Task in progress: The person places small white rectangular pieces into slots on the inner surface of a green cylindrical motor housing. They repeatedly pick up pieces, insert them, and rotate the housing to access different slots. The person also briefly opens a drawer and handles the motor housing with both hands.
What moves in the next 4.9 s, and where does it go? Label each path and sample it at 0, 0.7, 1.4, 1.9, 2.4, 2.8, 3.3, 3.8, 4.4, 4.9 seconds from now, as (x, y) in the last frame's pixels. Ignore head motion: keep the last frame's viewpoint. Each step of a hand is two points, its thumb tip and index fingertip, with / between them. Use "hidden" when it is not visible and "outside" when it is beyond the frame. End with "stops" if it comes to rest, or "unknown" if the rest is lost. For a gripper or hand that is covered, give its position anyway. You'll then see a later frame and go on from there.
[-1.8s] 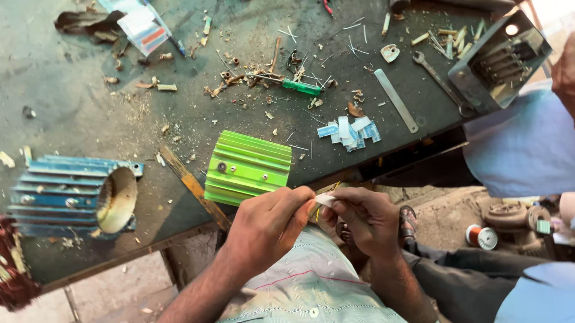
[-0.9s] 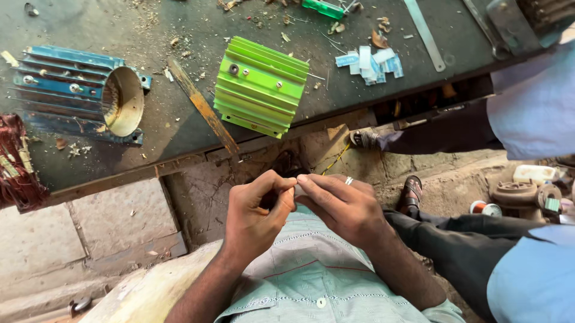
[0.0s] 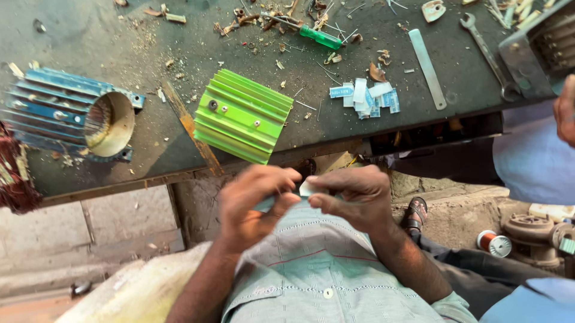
green finned motor housing: (243, 117) (268, 100) (257, 85) (259, 86) stops
small white rectangular piece: (308, 188) (349, 129) (309, 94) hidden hidden hidden hidden hidden hidden hidden
left hand: (289, 192)/(284, 176) (311, 46)/(300, 40) (320, 29)/(284, 46) stops
right hand: (316, 201)/(315, 181) (344, 138)/(352, 117) (301, 95)/(310, 81) (297, 85)/(303, 82) (294, 93)/(299, 84) (292, 94)/(297, 87) (292, 85)/(298, 81) (289, 90)/(295, 86) (290, 94)/(294, 89) (292, 94)/(298, 87)

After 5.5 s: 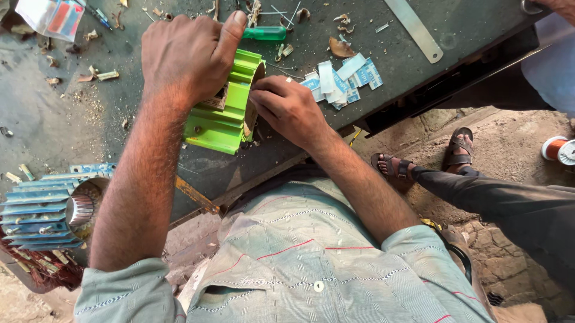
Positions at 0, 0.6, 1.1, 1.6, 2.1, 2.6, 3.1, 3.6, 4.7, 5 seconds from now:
green finned motor housing: (225, 100) (225, 99) (210, 93) (216, 99) (204, 107) (236, 99) (255, 95) (245, 99) (243, 104) (247, 104)
left hand: (239, 16)/(215, 55) (238, 16)/(216, 56) (178, 16)/(183, 9) (182, 120)/(179, 88) (182, 130)/(168, 90) (203, 116)/(194, 102) (218, 106)/(216, 97) (213, 106)/(198, 92) (201, 117)/(200, 102) (200, 114)/(206, 106)
right hand: (254, 103)/(255, 95) (251, 97)/(254, 88) (256, 111)/(254, 91) (259, 97)/(250, 96) (224, 97)/(233, 82) (265, 87)/(275, 74) (293, 80)/(298, 68) (278, 92)/(285, 73) (280, 92)/(291, 73) (285, 91)/(294, 73)

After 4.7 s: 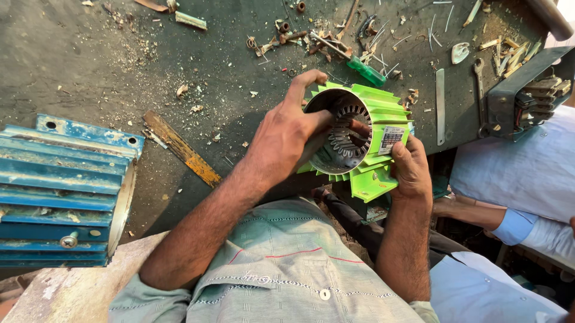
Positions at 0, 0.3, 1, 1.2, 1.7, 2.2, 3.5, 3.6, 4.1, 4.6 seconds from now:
left hand: (324, 130)/(334, 117) (322, 127)/(335, 123) (325, 129)/(330, 110) (320, 127)/(320, 125) (327, 135)/(321, 128) (338, 137)/(319, 123) (335, 139)/(325, 118) (335, 139)/(324, 117) (334, 139)/(324, 115) (325, 135)/(325, 118)

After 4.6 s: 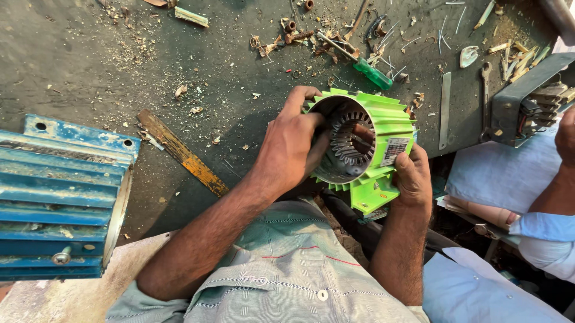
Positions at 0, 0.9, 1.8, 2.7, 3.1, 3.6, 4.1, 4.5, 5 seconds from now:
green finned motor housing: (360, 144) (362, 147) (362, 150) (362, 152) (363, 153) (357, 153) (362, 154) stops
left hand: (327, 137)/(328, 119) (332, 135)/(329, 126) (325, 147)/(338, 129) (323, 143)/(328, 130) (323, 160)/(341, 140) (326, 144)/(342, 137) (325, 164)/(338, 148) (328, 157)/(339, 150) (318, 159)/(329, 145)
right hand: (403, 158)/(384, 131) (405, 160)/(384, 134) (405, 160)/(387, 139) (409, 163)/(388, 140) (408, 164)/(386, 142) (401, 161)/(380, 137) (406, 162)/(381, 138) (404, 162)/(376, 137) (404, 169)/(380, 142)

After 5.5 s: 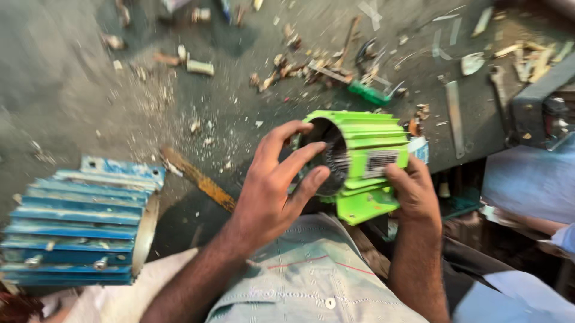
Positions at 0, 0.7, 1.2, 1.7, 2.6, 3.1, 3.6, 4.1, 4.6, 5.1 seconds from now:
green finned motor housing: (355, 161) (340, 143) (331, 132) (308, 135) (343, 159) stops
metal scissors: hidden hidden hidden hidden (401, 201) hidden hidden hidden (375, 195) (392, 191)
left hand: (325, 173)/(319, 146) (336, 194)/(344, 150) (301, 175)/(337, 127) (276, 176)/(303, 132) (346, 232)/(348, 226) (359, 233)/(374, 226) (351, 233)/(360, 222) (347, 243)/(344, 229) (354, 246)/(342, 232) (351, 242)/(341, 227)
right hand: (388, 165)/(378, 149) (370, 157)/(354, 141) (418, 158)/(400, 140) (539, 206)/outside (462, 197)/(462, 190) (428, 191)/(432, 184) (381, 181)/(390, 174) (362, 193)/(375, 179) (364, 198)/(371, 195) (384, 197)/(382, 195)

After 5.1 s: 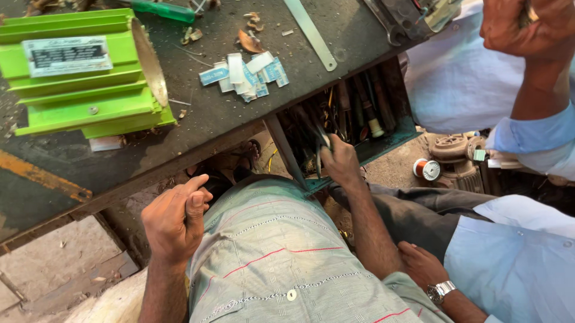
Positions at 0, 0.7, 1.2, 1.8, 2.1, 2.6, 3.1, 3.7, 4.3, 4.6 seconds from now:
green finned motor housing: (85, 75) (85, 75) (85, 75) (85, 75) (85, 75) (85, 75) (85, 75) (20, 108) (126, 75) (128, 76)
metal scissors: (318, 135) (339, 135) stops
left hand: (201, 190)/(204, 179) (206, 188)/(208, 178) (204, 178)/(209, 168) (202, 185)/(205, 171) (127, 216)/(136, 200) (51, 237)/(60, 222) (39, 239)/(46, 224) outside (119, 131)/(81, 90) (121, 131)/(82, 90)
right hand: (323, 146)/(325, 145) (364, 133)/(367, 126) (420, 141)/(417, 140) outside/(564, 190) (428, 147)/(415, 140) (168, 140)/(183, 124) (74, 102)/(88, 4) (84, 135)/outside (180, 109)/(145, 44) (182, 111)/(145, 45)

